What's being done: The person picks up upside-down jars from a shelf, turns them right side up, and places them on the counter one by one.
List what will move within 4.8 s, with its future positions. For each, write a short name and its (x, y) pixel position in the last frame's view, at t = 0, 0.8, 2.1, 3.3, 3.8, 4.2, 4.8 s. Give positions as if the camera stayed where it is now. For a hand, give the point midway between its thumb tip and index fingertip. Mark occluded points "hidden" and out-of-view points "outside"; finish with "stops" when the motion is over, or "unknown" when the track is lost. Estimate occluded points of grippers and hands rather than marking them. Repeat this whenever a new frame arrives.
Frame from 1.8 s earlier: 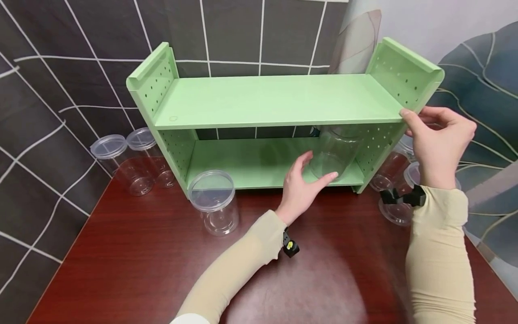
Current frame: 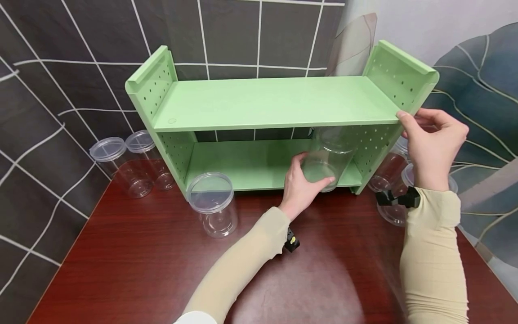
clear plastic jar with lid: (329, 159) (329, 159) (309, 178) (294, 193) (299, 194) (311, 190) (309, 194)
left hand: (324, 165) (329, 154) (309, 171) (286, 192) (283, 192) (272, 182) (173, 128)
right hand: (411, 109) (410, 110) (411, 110) (335, 190) (319, 205) (336, 194) (334, 192)

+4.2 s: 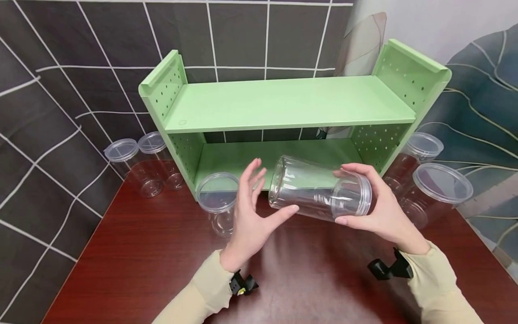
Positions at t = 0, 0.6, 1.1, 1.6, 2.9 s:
clear plastic jar with lid: (319, 190) (317, 194) (316, 199) stops
left hand: (279, 182) (183, 129) (169, 116) (160, 113) (160, 114)
right hand: (344, 194) (342, 193) (341, 191) (330, 189) (320, 187)

